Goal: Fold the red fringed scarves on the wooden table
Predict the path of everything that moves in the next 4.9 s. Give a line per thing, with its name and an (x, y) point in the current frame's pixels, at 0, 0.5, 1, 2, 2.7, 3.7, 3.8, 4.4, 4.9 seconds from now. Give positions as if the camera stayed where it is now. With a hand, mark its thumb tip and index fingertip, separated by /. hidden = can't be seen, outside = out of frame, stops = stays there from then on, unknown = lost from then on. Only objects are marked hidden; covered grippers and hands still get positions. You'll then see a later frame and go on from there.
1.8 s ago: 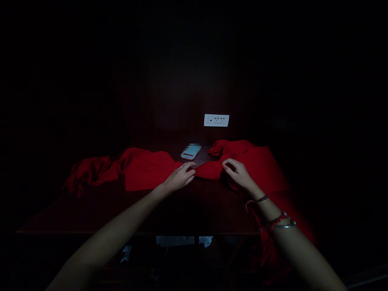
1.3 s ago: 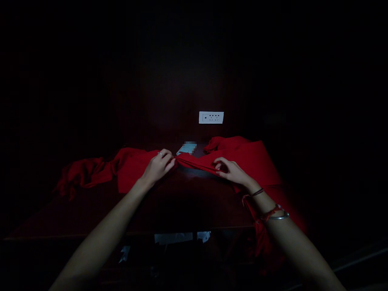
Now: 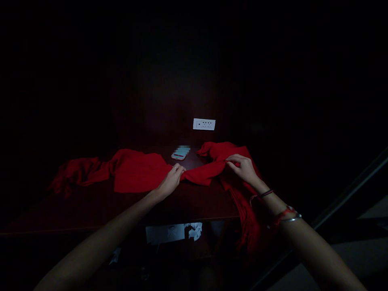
long red fringed scarf: (198, 175) (199, 158) (204, 151) (195, 193) (192, 169) (190, 173) (194, 174) stops
left hand: (183, 172)/(187, 174) (187, 153)/(187, 154) (188, 144)/(191, 145) (189, 179)/(189, 175) (176, 162)/(176, 154) (171, 175)/(177, 167) (186, 183)/(189, 172) (184, 175)/(188, 174) (203, 184)/(205, 185)
right hand: (228, 162)/(224, 163) (232, 151)/(230, 151) (234, 150)/(232, 150) (226, 164)/(221, 163) (228, 149)/(227, 148) (222, 168)/(222, 168) (221, 169)/(222, 171) (226, 179)/(224, 176) (230, 178)/(227, 178)

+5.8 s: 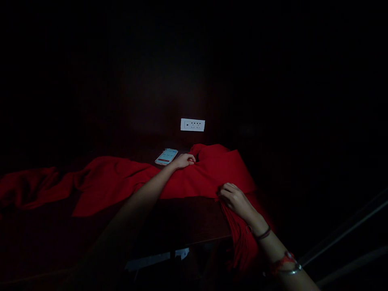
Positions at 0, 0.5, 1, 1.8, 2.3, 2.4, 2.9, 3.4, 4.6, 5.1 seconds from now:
long red fringed scarf: (183, 183) (185, 185) (174, 186) (158, 164) (158, 177) (158, 179) (161, 174) (161, 170) (160, 182) (150, 181)
left hand: (193, 163)/(195, 163) (204, 161)/(203, 161) (168, 172)/(169, 164) (128, 142)/(130, 146) (133, 201)/(150, 190) (124, 195)/(142, 193) (136, 185)/(143, 173) (123, 164)/(125, 164) (76, 171)/(81, 167) unknown
right hand: (222, 195)/(219, 198) (224, 197)/(220, 199) (223, 195)/(219, 197) (190, 176)/(187, 172) (193, 175)/(190, 173) (193, 174)/(192, 174) (186, 182)/(183, 176) (193, 168)/(198, 167) (201, 163)/(203, 160) (196, 167)/(197, 164)

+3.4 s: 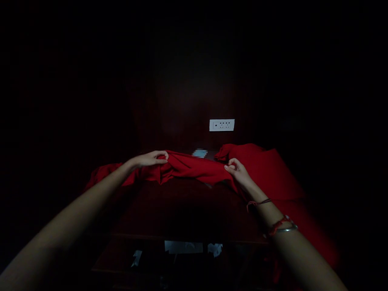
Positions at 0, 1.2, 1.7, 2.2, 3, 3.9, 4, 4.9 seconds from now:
long red fringed scarf: (195, 167) (195, 179) (186, 177) (198, 180) (203, 182) (212, 178) (214, 178) (212, 181)
left hand: (166, 161)/(166, 161) (135, 165)/(137, 163) unknown
right hand: (225, 167)/(230, 166) (233, 162)/(236, 160) (228, 166)/(229, 164) (224, 171)/(223, 165) (221, 184)/(221, 169) (225, 178)/(225, 178) (223, 181)/(222, 178) (221, 182)/(220, 177)

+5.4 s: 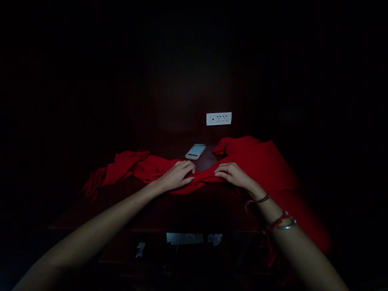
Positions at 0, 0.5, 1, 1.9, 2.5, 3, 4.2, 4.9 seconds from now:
long red fringed scarf: (202, 176) (201, 179) (204, 179) (197, 181) (195, 186) (197, 184) (193, 181) (192, 193)
left hand: (194, 178)/(194, 175) (198, 183)/(196, 182) (200, 184)/(197, 182) (187, 185)/(180, 184) (186, 180)/(188, 178) (195, 182)/(196, 174) (177, 175)/(182, 175) (163, 190)/(164, 189)
right hand: (215, 174)/(214, 177) (216, 179)/(215, 181) (217, 181)/(216, 181) (218, 181)/(216, 181) (219, 177)/(217, 178) (212, 182)/(207, 177) (223, 161)/(225, 163) (241, 203)/(242, 208)

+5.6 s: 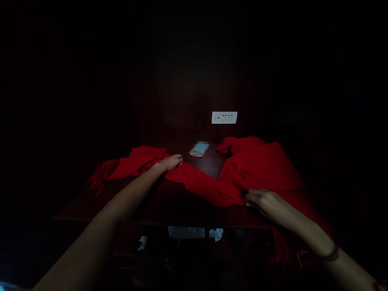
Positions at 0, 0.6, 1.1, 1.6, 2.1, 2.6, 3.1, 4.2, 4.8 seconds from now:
long red fringed scarf: (200, 184) (199, 187) (201, 190) (203, 185) (190, 176) (195, 197) (200, 186) (208, 175) (208, 165)
left hand: (179, 165)/(181, 167) (188, 172)/(192, 167) (197, 181)/(198, 179) (196, 175)/(197, 172) (157, 167)/(163, 167) (191, 179)/(190, 180) (202, 172)/(202, 169) (197, 180)/(200, 172) (210, 176)/(211, 176)
right hand: (248, 201)/(248, 206) (250, 197)/(248, 199) (251, 196)/(249, 199) (249, 194)/(247, 196) (231, 172)/(228, 171) (222, 180)/(219, 181) (228, 157)/(228, 157) (224, 188)/(219, 183) (230, 176)/(226, 173)

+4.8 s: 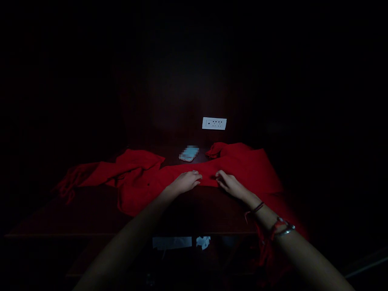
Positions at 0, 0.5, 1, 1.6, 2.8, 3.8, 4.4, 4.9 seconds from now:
long red fringed scarf: (197, 170) (199, 174) (187, 179) (184, 176) (172, 168) (176, 190) (182, 176) (181, 181)
right hand: (219, 181)/(215, 177) (219, 179)/(217, 181) (210, 189)/(203, 185) (226, 182)/(222, 179) (200, 170)/(198, 171) (209, 206)/(206, 205) (212, 191)/(208, 190) (200, 192)/(197, 190)

